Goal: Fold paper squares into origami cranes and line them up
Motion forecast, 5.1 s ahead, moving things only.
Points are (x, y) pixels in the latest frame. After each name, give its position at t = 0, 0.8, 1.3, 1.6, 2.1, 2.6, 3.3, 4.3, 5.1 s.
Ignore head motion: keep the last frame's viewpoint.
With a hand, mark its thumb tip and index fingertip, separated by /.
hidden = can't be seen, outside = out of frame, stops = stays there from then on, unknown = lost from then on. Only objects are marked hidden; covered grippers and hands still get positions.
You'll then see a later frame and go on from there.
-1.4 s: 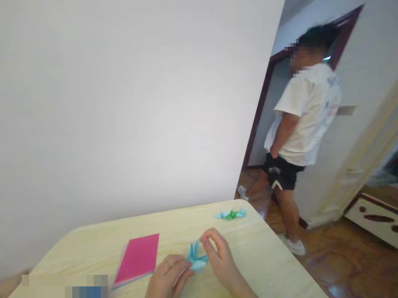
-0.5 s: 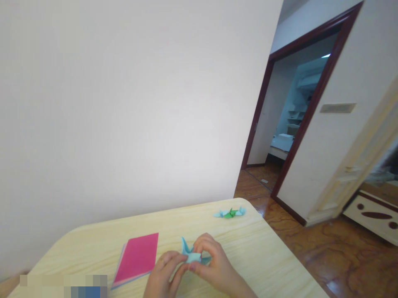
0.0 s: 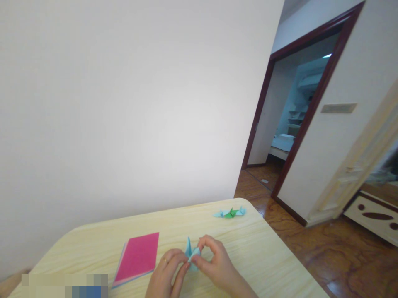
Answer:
light blue origami paper: (192, 254) (192, 252) (191, 252) (187, 251) (189, 252) (188, 257) (191, 257) (187, 252) (186, 248)
left hand: (188, 267)/(189, 264) (187, 266)/(189, 261) (189, 267)/(190, 261) (188, 265)/(189, 261) (186, 264)/(187, 263) (185, 261)/(184, 261) (189, 262)/(189, 266) (186, 264)/(187, 262) (179, 254)/(180, 251)
right hand: (193, 257)/(199, 255) (193, 257)/(192, 253) (194, 260)/(191, 249) (193, 258)/(192, 258) (192, 258)/(192, 256) (194, 258)/(192, 242) (196, 257)/(195, 253) (192, 257)/(192, 258) (191, 251)/(188, 247)

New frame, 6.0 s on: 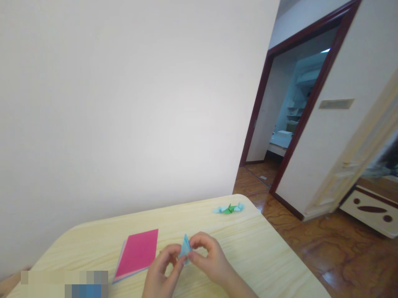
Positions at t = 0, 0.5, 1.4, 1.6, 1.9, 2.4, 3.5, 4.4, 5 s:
light blue origami paper: (185, 249) (184, 250) (181, 266) (184, 264) (189, 257) (193, 255) (191, 249) (192, 252) (192, 254)
left hand: (186, 257)/(184, 251) (183, 255)/(181, 249) (182, 249)/(181, 253) (178, 248)/(181, 253) (187, 262)/(192, 266) (194, 290)/(195, 257) (187, 259)/(188, 251) (187, 260)/(189, 257) (187, 263)/(191, 257)
right hand: (189, 252)/(188, 249) (188, 253)/(188, 253) (183, 269)/(184, 263) (188, 269)/(188, 260) (193, 259)/(194, 258) (196, 255)/(197, 254) (196, 258)/(196, 248) (198, 260)/(196, 251) (199, 259)/(196, 259)

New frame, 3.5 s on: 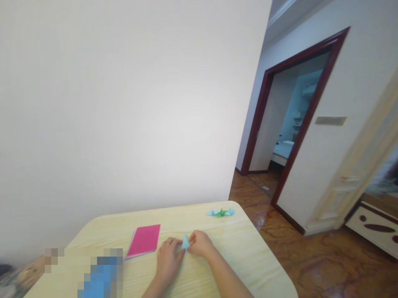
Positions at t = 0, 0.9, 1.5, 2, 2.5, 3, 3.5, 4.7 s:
light blue origami paper: (185, 243) (186, 245) (186, 246) (186, 246) (186, 250) (186, 254) (186, 250) (186, 254)
left hand: (181, 250)/(183, 244) (181, 251)/(183, 249) (182, 253)/(185, 248) (179, 257)/(189, 246) (180, 263)/(188, 245) (176, 262)/(189, 246) (176, 260)/(188, 244) (182, 242)/(185, 255)
right hand: (189, 251)/(190, 243) (191, 252)/(190, 245) (191, 251)/(189, 251) (193, 254)/(190, 254) (191, 256)/(185, 253) (191, 266)/(184, 257) (188, 285)/(183, 258) (189, 243)/(186, 247)

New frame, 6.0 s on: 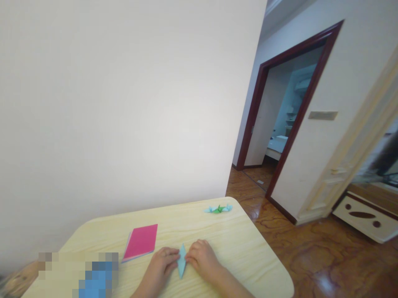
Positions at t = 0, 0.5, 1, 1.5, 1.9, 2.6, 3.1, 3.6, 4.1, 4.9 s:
left hand: (180, 263)/(185, 258) (180, 254)/(180, 257) (180, 256)/(185, 248) (170, 273)/(187, 248) (171, 272)/(186, 248) (177, 285)/(178, 262) (176, 268)/(178, 270) (175, 265)/(178, 267) (175, 263)/(178, 265) (176, 261)/(177, 261)
right hand: (186, 260)/(185, 260) (188, 256)/(188, 257) (187, 253)/(189, 250) (182, 261)/(189, 251) (184, 273)/(191, 254) (188, 266)/(187, 260) (185, 266)/(185, 266) (185, 268)/(183, 266) (188, 258)/(185, 261) (186, 259)/(186, 257)

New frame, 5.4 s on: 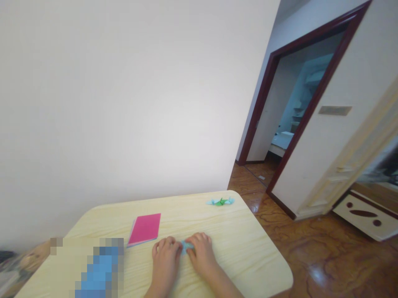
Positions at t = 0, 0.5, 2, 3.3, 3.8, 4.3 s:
light blue origami paper: (185, 246) (185, 255) (183, 256) (180, 257) (181, 252) (182, 252)
left hand: (179, 248)/(183, 248) (176, 269)/(188, 258) (178, 260)/(182, 257) (177, 265)/(182, 252) (175, 257)/(180, 248) (180, 258)/(186, 258)
right hand: (189, 249)/(186, 243) (189, 265)/(187, 269) (186, 255)/(186, 255) (187, 251)/(183, 253) (188, 251)/(186, 245) (187, 253)/(186, 250)

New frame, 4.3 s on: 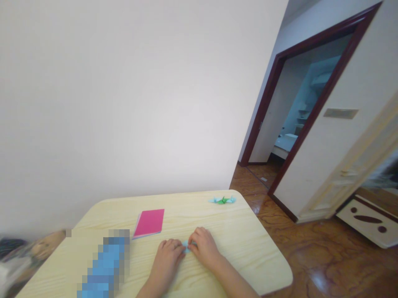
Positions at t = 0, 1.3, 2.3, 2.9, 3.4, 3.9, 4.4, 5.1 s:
light blue origami paper: (185, 246) (185, 245) (186, 245) (188, 248) (188, 251) (186, 255) (186, 254) (188, 251)
left hand: (183, 252)/(188, 252) (182, 246)/(183, 249) (179, 248)/(180, 244) (184, 259)/(190, 252) (186, 257)/(190, 249) (182, 257)/(188, 255) (180, 257)/(189, 251) (183, 255)/(186, 253)
right hand: (189, 247)/(189, 245) (190, 245)/(190, 247) (191, 248)/(191, 240) (192, 264)/(191, 268) (192, 253)/(186, 253) (189, 260)/(187, 254) (190, 253)/(189, 255) (189, 252)/(190, 253)

